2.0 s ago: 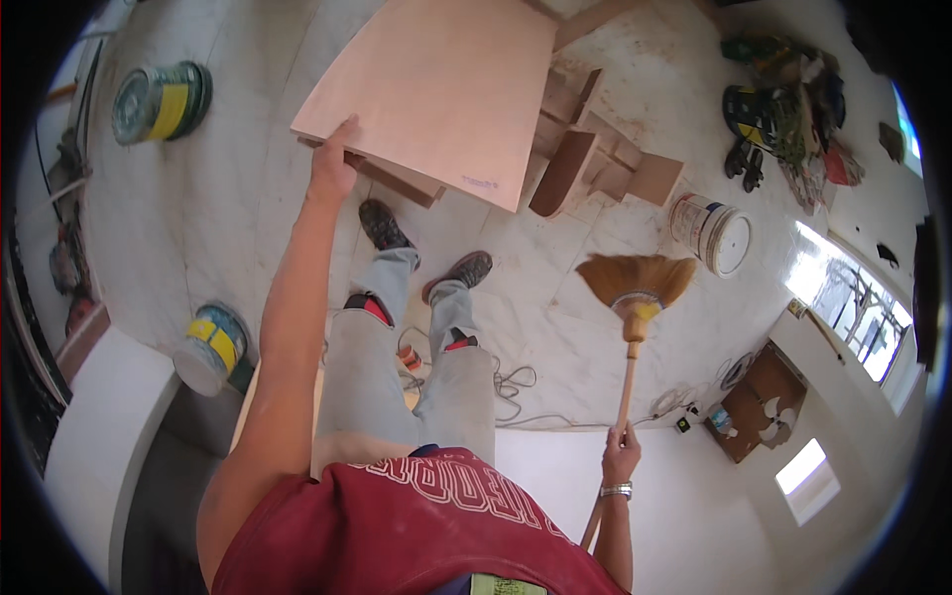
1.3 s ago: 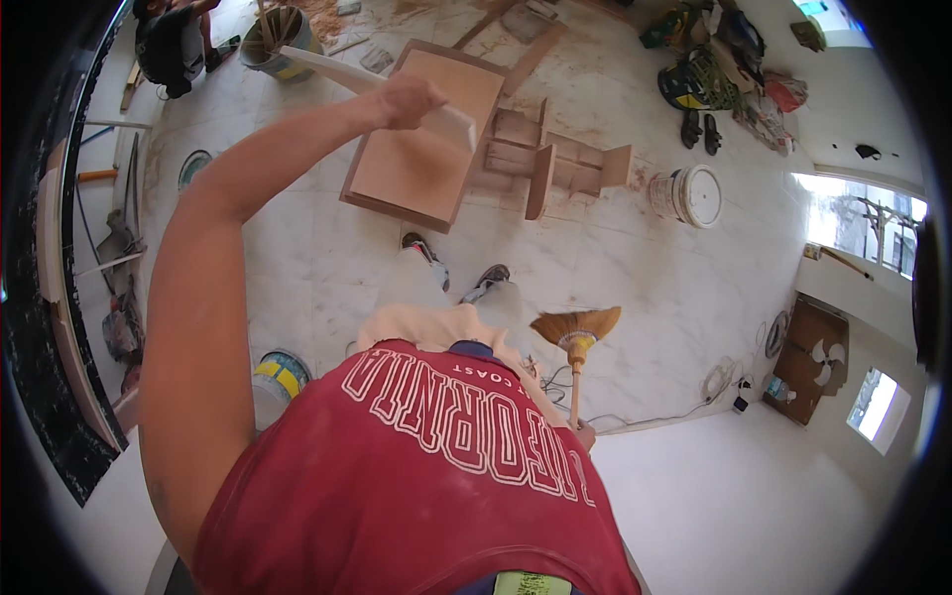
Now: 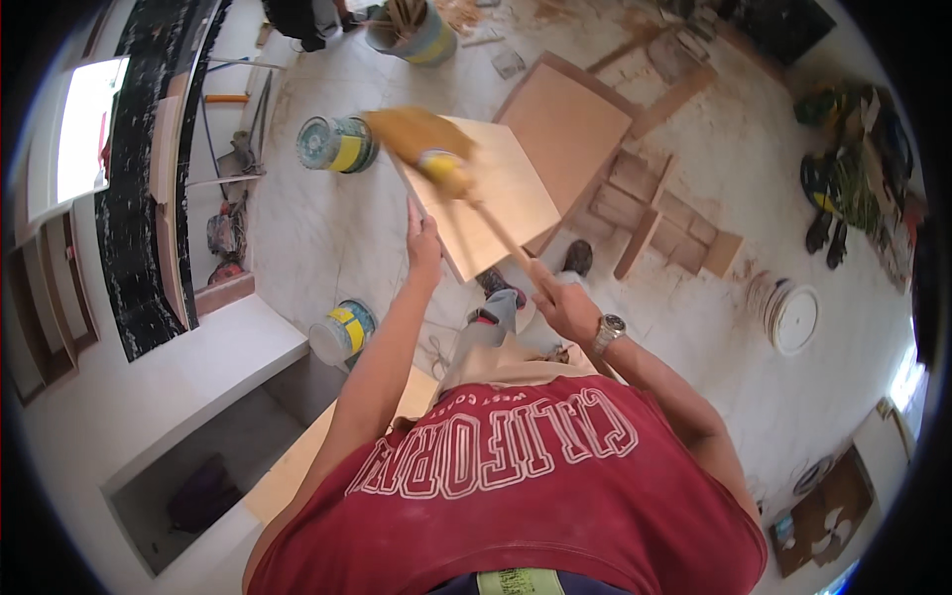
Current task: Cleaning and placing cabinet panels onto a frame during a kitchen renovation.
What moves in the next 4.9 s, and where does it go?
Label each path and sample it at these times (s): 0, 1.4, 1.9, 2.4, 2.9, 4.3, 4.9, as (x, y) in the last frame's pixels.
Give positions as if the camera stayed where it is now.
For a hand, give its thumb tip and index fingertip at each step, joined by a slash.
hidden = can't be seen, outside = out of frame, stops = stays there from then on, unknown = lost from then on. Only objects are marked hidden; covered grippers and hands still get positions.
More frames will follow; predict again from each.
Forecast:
light plywood cabinet panel: (483, 201) (467, 165) (474, 186) (490, 181) (479, 193) (470, 211) (394, 317)
straw broom with wooden handle: (476, 205) (523, 313) (529, 212) (570, 185) (532, 177) (560, 248) (558, 121)
left hand: (434, 213)/(416, 193) (424, 202)/(453, 180) (463, 201)/(450, 185) (466, 221)/(454, 202) (457, 204)/(451, 195) (454, 212)/(452, 212) (352, 388)/(358, 373)
right hand: (541, 287)/(540, 255) (570, 432)/(582, 403) (578, 329)/(583, 311) (561, 237)/(567, 240) (555, 232)/(558, 233) (591, 312)/(595, 308) (564, 204)/(570, 196)

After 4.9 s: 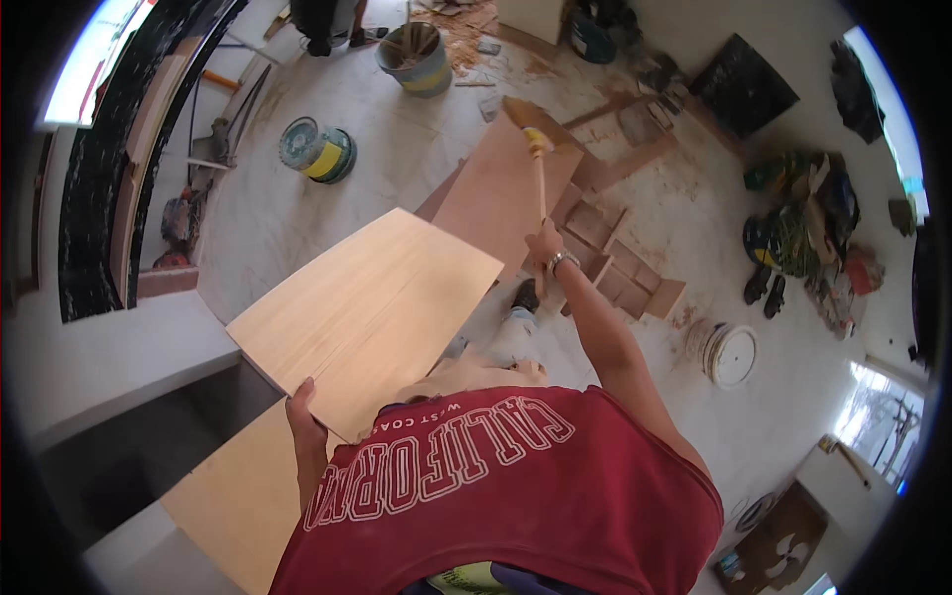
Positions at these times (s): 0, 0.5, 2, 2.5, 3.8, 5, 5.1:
light plywood cabinet panel: (364, 312) (284, 340) (182, 158) (176, 117) (179, 95) (174, 97) (172, 101)
straw broom with wooden handle: (538, 158) (536, 178) hidden hidden hidden hidden hidden
left hand: (312, 380)/(318, 367) (272, 394)/(271, 383) (132, 220)/(138, 214) (135, 178)/(138, 176) (145, 145)/(146, 147) (148, 160)/(147, 162) (149, 161)/(148, 163)
right hand: (534, 231)/(539, 226) (506, 268)/(510, 269) (198, 105)/(200, 109) (181, 77)/(184, 78) (205, 43)/(204, 38) (196, 51)/(199, 48) (197, 51)/(200, 47)

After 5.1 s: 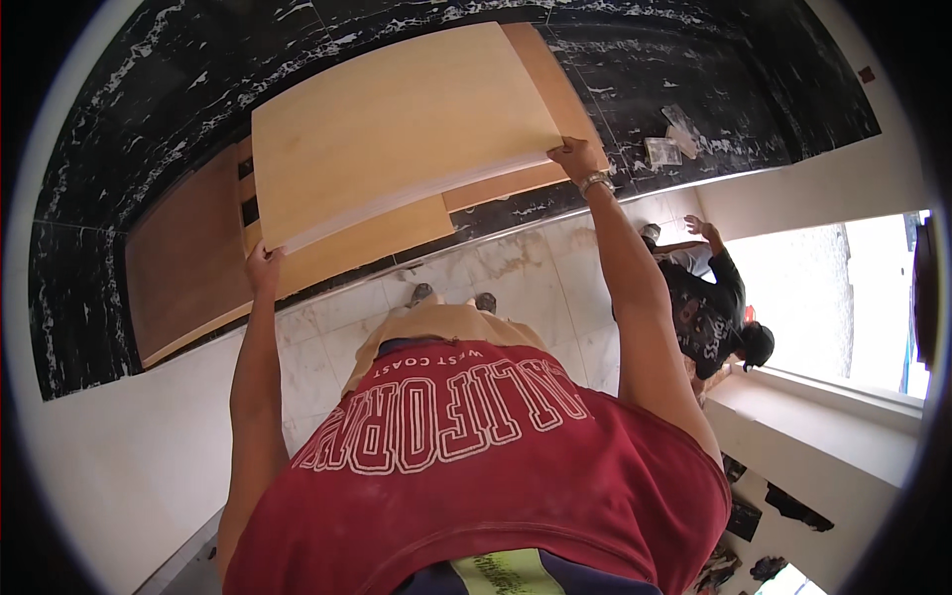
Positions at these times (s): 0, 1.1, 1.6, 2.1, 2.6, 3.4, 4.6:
light plywood cabinet panel: (402, 131) (383, 127) (406, 128) (407, 117) (407, 117) (390, 133) (406, 175)
left hand: (282, 238)/(277, 229) (271, 210)/(275, 212) (292, 197)/(294, 204) (344, 395)/(348, 386) (276, 214)/(275, 203) (267, 197)/(272, 197) (273, 217)/(285, 224)
right hand: (555, 150)/(560, 141) (519, 404)/(513, 406) (449, 461)/(449, 459) (437, 506)/(441, 506) (535, 426)/(534, 425) (538, 106)/(544, 114) (558, 151)/(571, 167)

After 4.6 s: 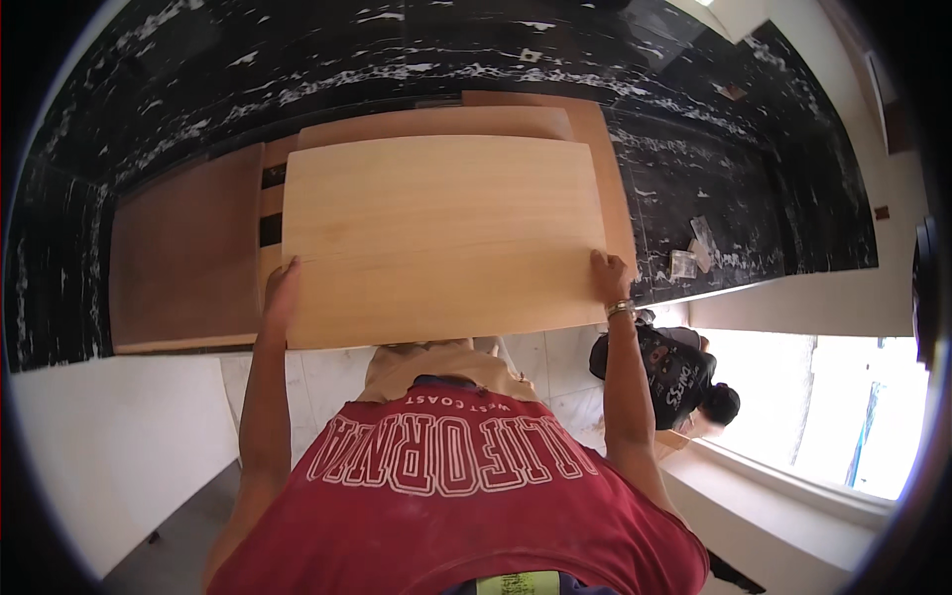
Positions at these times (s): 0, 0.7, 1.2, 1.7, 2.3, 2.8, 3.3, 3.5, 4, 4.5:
light plywood cabinet panel: (443, 238) (428, 256) (437, 239) (443, 218) (427, 229) (388, 322) (257, 342) (207, 323) (199, 300) (200, 294)
pinkish plywood cabinet panels: hidden hidden hidden hidden (333, 327) (290, 421) (217, 402) (196, 395) (157, 380) hidden
left hand: (298, 253)/(307, 260) (297, 289)/(297, 288) (298, 263)/(296, 268) (299, 235)/(299, 237) (295, 248)/(296, 255) (253, 348)/(262, 345) (172, 368)/(187, 375) (139, 361)/(151, 361) (132, 332)/(142, 329) (137, 332)/(142, 334)
right hand: (594, 252)/(600, 266) (598, 267)/(601, 287) (600, 261)/(607, 272) (590, 232)/(601, 241) (600, 244)/(601, 265) (560, 333)/(557, 345) (399, 362)/(424, 372) (312, 317)/(336, 341) (263, 284)/(301, 297) (269, 309)/(294, 313)

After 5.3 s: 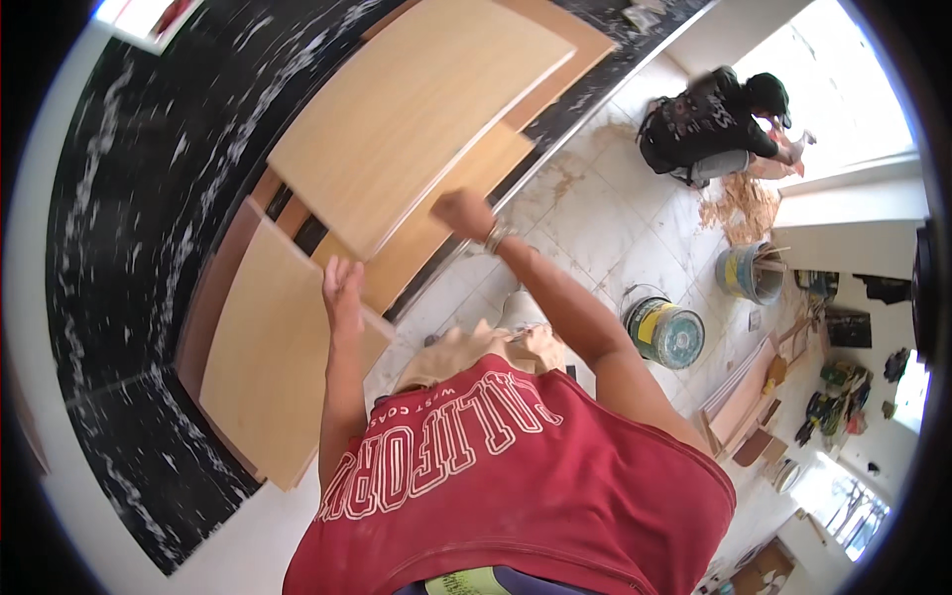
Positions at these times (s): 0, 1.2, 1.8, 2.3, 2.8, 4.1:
light plywood cabinet panel: (275, 354) (275, 354) (275, 354) (289, 374) (304, 315) (412, 89)
left hand: (353, 263)/(349, 255) (359, 258)/(362, 261) (350, 356)/(352, 347) (276, 481)/(276, 486) (287, 447)/(301, 452) (343, 239)/(339, 235)
right hand: (435, 205)/(437, 204) (558, 50)/(554, 54) (451, 192)/(448, 195) (368, 322)/(385, 308) (369, 226)/(398, 226) (554, 39)/(555, 37)

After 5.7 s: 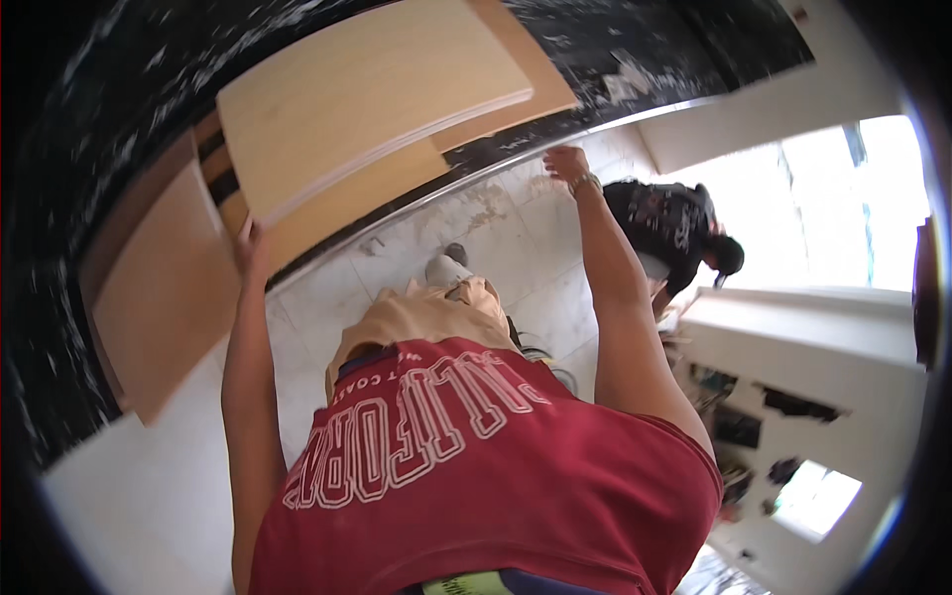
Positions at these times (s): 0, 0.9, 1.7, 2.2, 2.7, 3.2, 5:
light plywood cabinet panel: (372, 101) (428, 78) (406, 114) (398, 129) (209, 316) (153, 299) (176, 271)
left hand: (272, 207)/(271, 198) (251, 213)/(250, 213) (282, 237)/(296, 241) (276, 221)/(288, 242) (180, 374)/(192, 379) (135, 377)/(147, 385) (133, 346)/(144, 339)
right hand: (560, 154)/(557, 155) (549, 110)/(539, 96) (583, 108)/(576, 117) (582, 81)/(588, 96) (417, 157)/(434, 171) (265, 201)/(296, 209) (250, 184)/(288, 200)

